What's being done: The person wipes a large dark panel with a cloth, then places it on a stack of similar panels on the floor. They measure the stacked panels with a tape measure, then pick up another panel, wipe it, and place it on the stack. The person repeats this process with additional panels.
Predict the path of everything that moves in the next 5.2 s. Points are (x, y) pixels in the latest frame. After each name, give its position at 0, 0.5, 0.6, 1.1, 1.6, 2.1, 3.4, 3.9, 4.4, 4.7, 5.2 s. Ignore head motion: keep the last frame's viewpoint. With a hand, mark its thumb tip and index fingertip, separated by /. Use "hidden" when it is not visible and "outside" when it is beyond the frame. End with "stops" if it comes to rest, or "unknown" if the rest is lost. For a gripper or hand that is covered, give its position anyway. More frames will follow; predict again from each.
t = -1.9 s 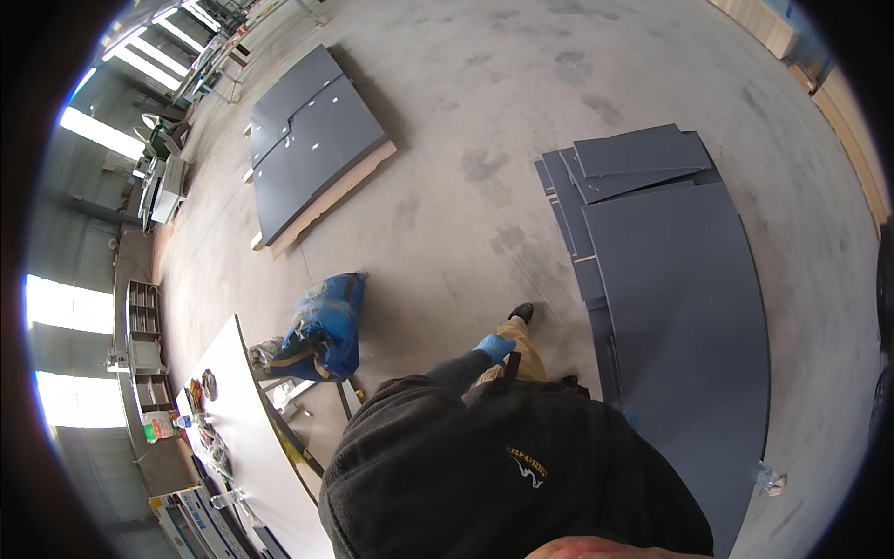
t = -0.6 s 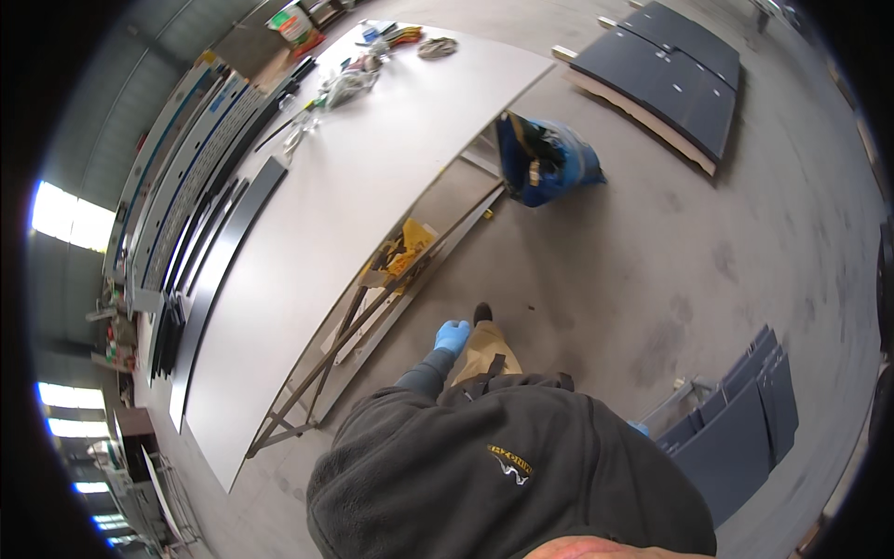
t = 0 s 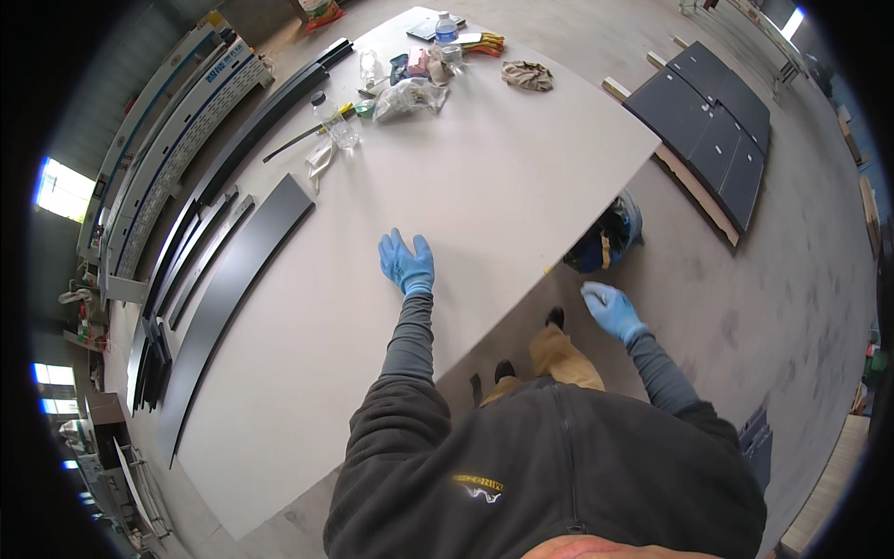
green tape measure: (365, 108) (365, 108) (365, 108) (362, 95) (598, 190) (724, 277) (838, 289) (841, 251) (834, 222) (827, 193) (808, 154)
left hand: (418, 240)/(394, 235) (422, 250)/(389, 244) (423, 252)/(390, 246) (420, 255)/(389, 248) (436, 222)/(413, 216) (721, 216)/(722, 224) (802, 152)/(802, 155) (784, 137)/(783, 138) (785, 127)/(783, 131) (787, 164)/(787, 169) (790, 156)/(789, 159)
right hand: (588, 296)/(587, 290) (382, 116)/(374, 99) (370, 117)/(362, 98) (360, 100)/(365, 90) (589, 194)/(585, 183) (720, 277)/(712, 266) (824, 302)/(821, 302) (834, 259)/(832, 257) (833, 221)/(831, 222) (827, 193)/(826, 194) (806, 150)/(805, 151)

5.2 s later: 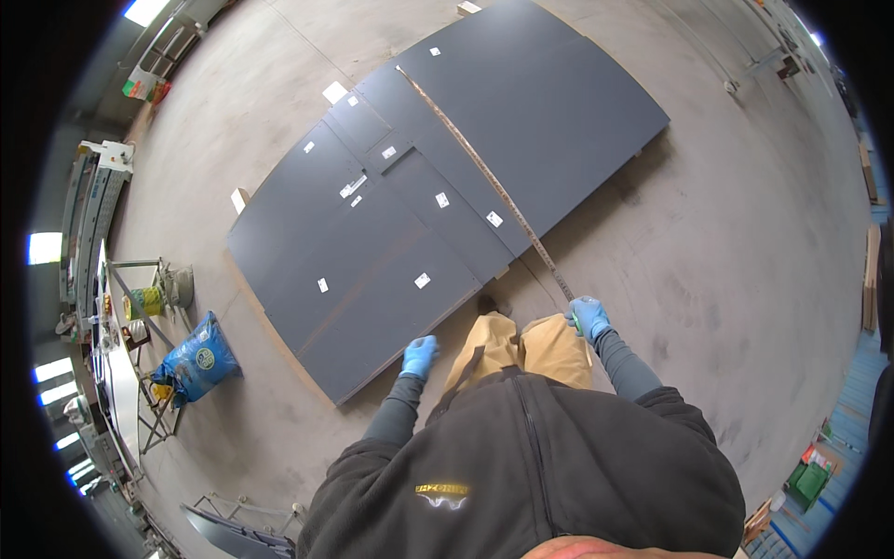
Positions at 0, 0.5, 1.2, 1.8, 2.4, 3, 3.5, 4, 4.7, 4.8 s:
green tape measure: (576, 319) (538, 200) (494, 173) (492, 187) stops
left hand: (431, 337)/(433, 341) (491, 330)/(488, 334) (520, 313)/(506, 312) (518, 311)/(504, 311) (516, 312)/(501, 313) stops
right hand: (572, 305)/(569, 306) (531, 192)/(531, 196) (489, 167)/(491, 171) (485, 182)/(493, 184) stops

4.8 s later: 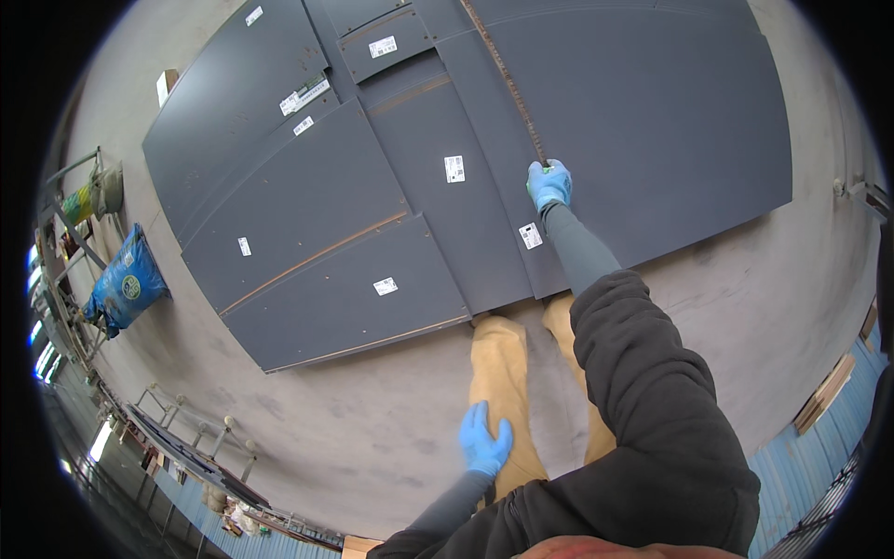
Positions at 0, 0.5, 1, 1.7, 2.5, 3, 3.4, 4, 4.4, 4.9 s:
green tape measure: (546, 169) (582, 223) (563, 465) (369, 482) (203, 446) (184, 445) (169, 442) stops
left hand: (504, 421)/(482, 404) (509, 423)/(489, 408) (529, 502)/(530, 492) (384, 519)/(389, 510) (328, 497)/(335, 495) (245, 488)/(248, 485) (243, 481)/(245, 478) (229, 479)/(232, 474) (221, 475)/(225, 471) (212, 474)/(214, 471)
right hand: (534, 163)/(543, 165) (565, 199)/(562, 185) (535, 465)/(536, 462) (366, 483)/(367, 481) (205, 449)/(208, 445) (186, 448)/(187, 446) (170, 445)/(171, 443) (178, 449)/(180, 446) (175, 443)/(176, 439) (175, 444)/(176, 440)

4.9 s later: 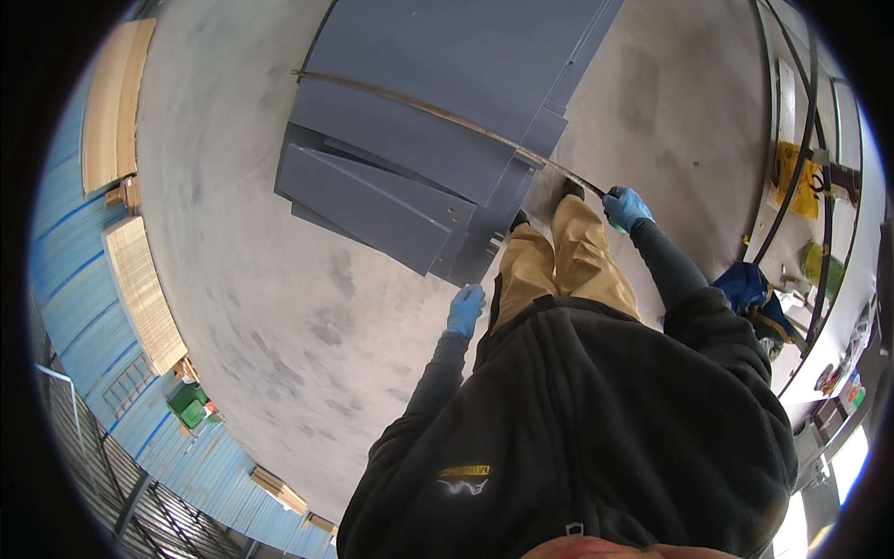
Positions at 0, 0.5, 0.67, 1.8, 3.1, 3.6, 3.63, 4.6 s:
green tape measure: (615, 212) (639, 210) (637, 209) (637, 206) (744, 316) (768, 330) (770, 330) (820, 346)
left hand: (480, 287)/(482, 286) (470, 285)/(472, 285) (470, 279)/(471, 279) (469, 281)/(469, 281) (573, 173)/(570, 177) (711, 126)/(707, 126) (719, 123)/(714, 124) (800, 192)/(793, 187)
right hand: (609, 200)/(609, 205) (630, 202)/(629, 209) (628, 202)/(627, 208) (628, 200)/(627, 205) (729, 289)/(722, 286) (756, 313)/(754, 305) (758, 313)/(756, 306) (805, 338)/(804, 327)

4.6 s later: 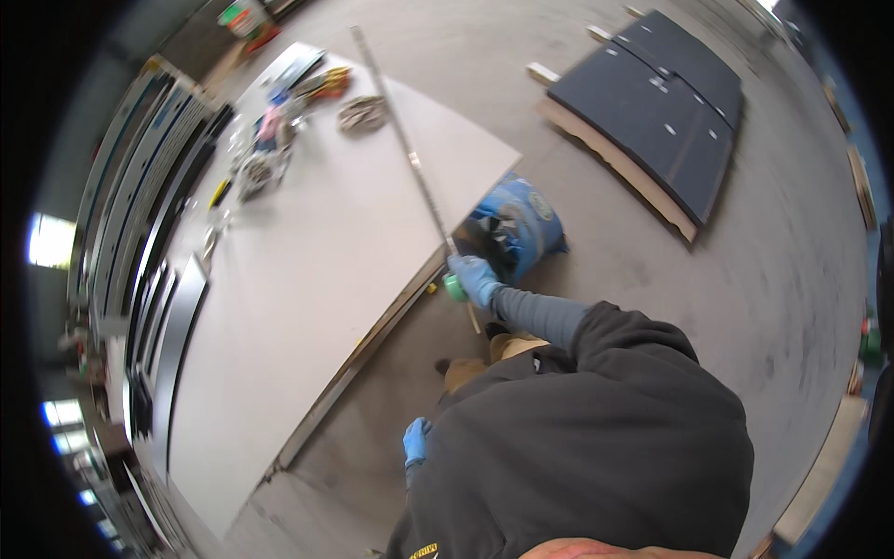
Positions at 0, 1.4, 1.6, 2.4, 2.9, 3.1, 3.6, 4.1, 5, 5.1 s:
green tape measure: (455, 285) (411, 151) (418, 150) (396, 167) hidden hidden hidden hidden hidden hidden
left hand: (419, 418)/(422, 416) (406, 384)/(412, 384) (422, 392)/(429, 393) (473, 462)/(478, 459) (490, 500)/(495, 500) (496, 512)/(497, 509) (532, 524)/(526, 510) (538, 545)/(525, 531) (533, 547)/(526, 543) (533, 550)/(525, 546)
right hand: (450, 256)/(447, 270) (411, 143)/(423, 148) (412, 140)/(425, 134) (346, 281)/(337, 263) (305, 413)/(296, 404) (312, 484)/(304, 483) outside outside outside outside

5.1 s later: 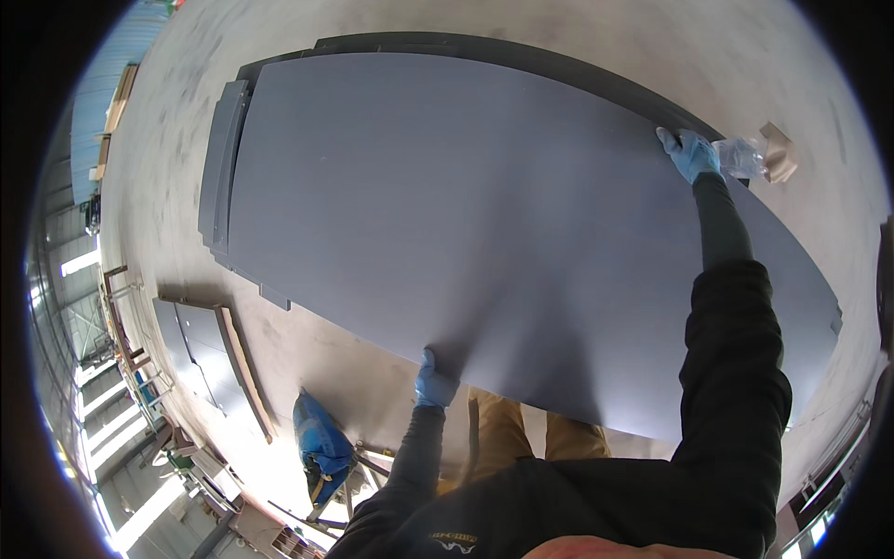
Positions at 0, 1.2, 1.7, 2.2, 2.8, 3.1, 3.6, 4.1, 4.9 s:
large dark gray panel: (517, 231) (504, 226) (540, 256) (512, 369) (485, 528) (465, 557) outside outside outside
left hand: (424, 349)/(446, 339) (423, 350)/(452, 341) (397, 365)/(432, 358) (303, 374)/(345, 363) (283, 350)/(326, 333) (307, 392)/(344, 376) (426, 504)/(442, 487) (506, 551)/(509, 531) outside
right hand: (658, 130)/(678, 146) (666, 143)/(686, 157) (679, 163)/(699, 170) (747, 177)/(757, 179) (724, 552)/(725, 523) outside outside outside outside

